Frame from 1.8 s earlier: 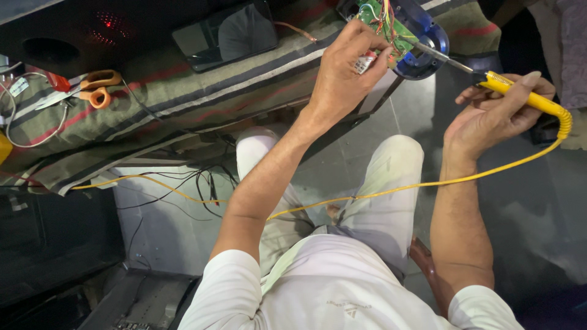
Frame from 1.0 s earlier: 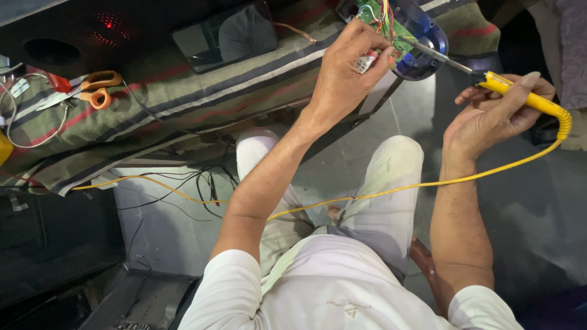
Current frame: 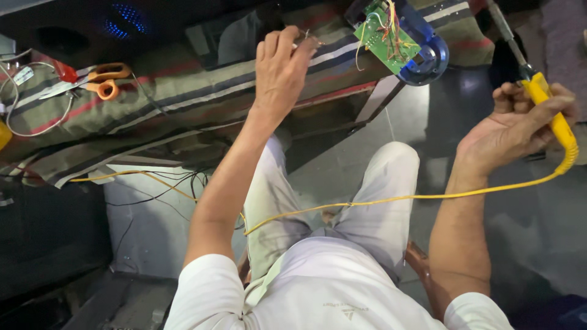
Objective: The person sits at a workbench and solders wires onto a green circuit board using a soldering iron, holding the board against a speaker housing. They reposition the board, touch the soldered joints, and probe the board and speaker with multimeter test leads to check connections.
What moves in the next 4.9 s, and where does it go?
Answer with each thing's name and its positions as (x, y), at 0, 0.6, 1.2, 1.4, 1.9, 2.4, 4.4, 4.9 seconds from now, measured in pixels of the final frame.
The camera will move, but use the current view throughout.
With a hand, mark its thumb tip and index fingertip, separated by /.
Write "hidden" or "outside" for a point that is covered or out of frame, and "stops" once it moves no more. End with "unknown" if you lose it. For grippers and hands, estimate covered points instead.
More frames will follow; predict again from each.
yellow soldering iron: (538, 90) (513, 79) (479, 54) (475, 51) (461, 45) (461, 45) outside outside
large black speaker cabinet: (128, 26) (128, 26) (128, 26) (128, 26) (128, 26) (128, 26) outside outside
left hand: (308, 57)/(312, 42) (318, 46)/(325, 20) (320, 38)/(328, 15) (328, 35)/(327, 17) (390, 49)/(394, 33) (397, 47)/(399, 39) unknown
right hand: (563, 105)/(548, 94) (504, 96)/(517, 79) (435, 78)/(466, 58) (416, 80)/(464, 53) (393, 84)/(449, 51) (396, 80)/(447, 50) outside outside

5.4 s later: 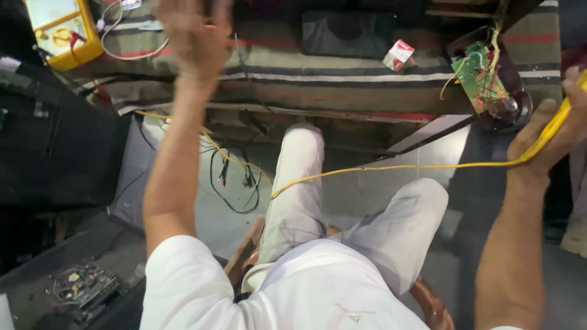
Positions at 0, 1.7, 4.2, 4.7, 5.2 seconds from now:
yellow soldering iron: (576, 90) (262, 27) (526, 22) (539, 81) (544, 79)
small red and white box: (398, 55) (256, 38) (256, 48) stops
black smartphone: (349, 34) (129, 39) (141, 45) stops
large black speaker cabinet: (349, 6) (349, 6) (334, 4) (333, 1) outside
right hand: (549, 100)/(564, 82) (254, 59)/(249, 47) (445, 60)/(469, 42) (456, 115)/(516, 80) (460, 104)/(519, 74)

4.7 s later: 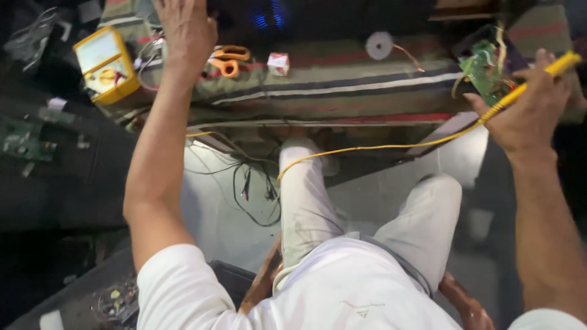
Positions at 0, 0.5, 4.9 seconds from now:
large black speaker cabinet: (345, 13) (346, 11) outside

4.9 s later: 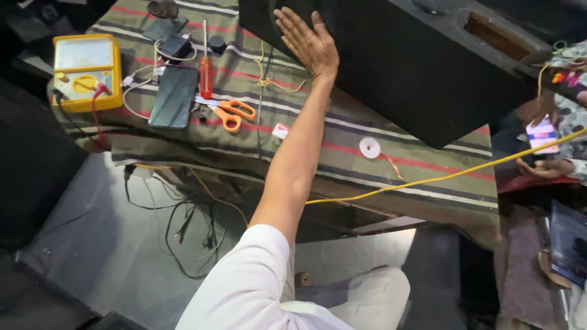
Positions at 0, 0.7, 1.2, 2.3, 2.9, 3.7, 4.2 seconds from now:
green circuit board on blue plastic panel: hidden hidden outside (551, 106) (563, 111) outside (582, 98)
large black speaker cabinet: (404, 60) (368, 56) (368, 56) (368, 56) (378, 61) (404, 76) (404, 76)
left hand: outside (522, 84)/(524, 80) (530, 67)/(535, 67) (505, 86)/(502, 74) (514, 84)/(513, 56) (561, 76)/(556, 57) (539, 70)/(575, 46)

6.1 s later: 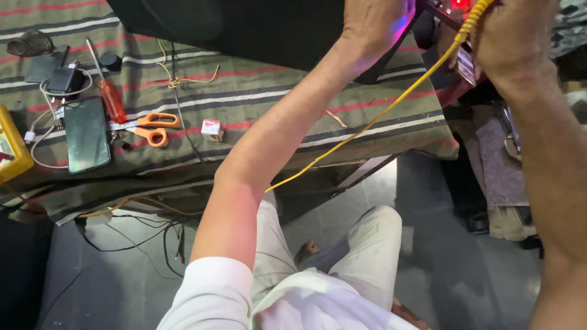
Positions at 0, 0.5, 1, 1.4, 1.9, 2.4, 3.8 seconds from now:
yellow soldering iron: (482, 7) outside outside outside outside outside outside
green circuit board on blue plastic panel: (449, 13) (453, 3) outside outside outside outside outside
right hand: (491, 12)/(492, 11) outside/(504, 7) outside outside outside outside (479, 8)/outside

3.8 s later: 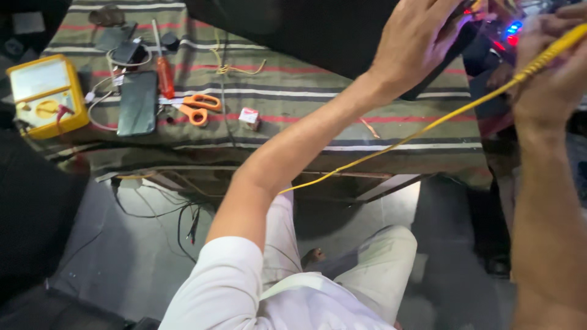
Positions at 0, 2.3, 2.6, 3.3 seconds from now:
yellow soldering iron: (573, 36) (564, 42) stops
large black speaker cabinet: (321, 32) (327, 7) stops
left hand: (459, 23)/outside (513, 0)/(508, 0) (514, 2)/(511, 2) (511, 9)/(508, 9)
right hand: (537, 41)/(550, 31) (515, 36)/(548, 12) stops

